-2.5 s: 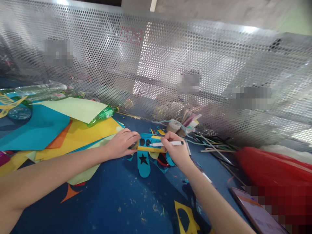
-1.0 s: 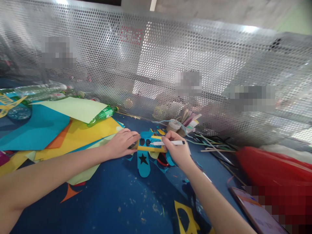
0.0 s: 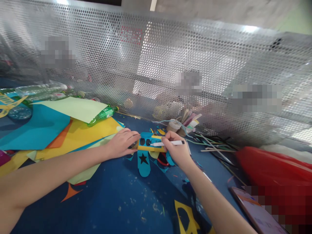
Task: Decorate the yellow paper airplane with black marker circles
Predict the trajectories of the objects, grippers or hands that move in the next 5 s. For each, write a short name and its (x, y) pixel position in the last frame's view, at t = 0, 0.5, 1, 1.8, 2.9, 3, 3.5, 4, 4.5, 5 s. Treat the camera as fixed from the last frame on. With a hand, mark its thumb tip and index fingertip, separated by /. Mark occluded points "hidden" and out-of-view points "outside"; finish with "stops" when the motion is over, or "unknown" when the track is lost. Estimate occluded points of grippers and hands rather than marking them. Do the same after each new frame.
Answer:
white marker with black tip: (168, 144) (169, 143) (169, 143) (169, 143) (169, 142) (169, 143) (171, 142) (175, 138) (187, 136) (173, 141)
right hand: (162, 138)/(167, 143) (163, 137)/(169, 142) (162, 136)/(167, 142) (162, 137)/(168, 143) (163, 136)/(169, 142) (162, 137)/(169, 143) (166, 133)/(170, 142) (169, 129)/(172, 139) (188, 123)/(180, 133) (165, 132)/(170, 140)

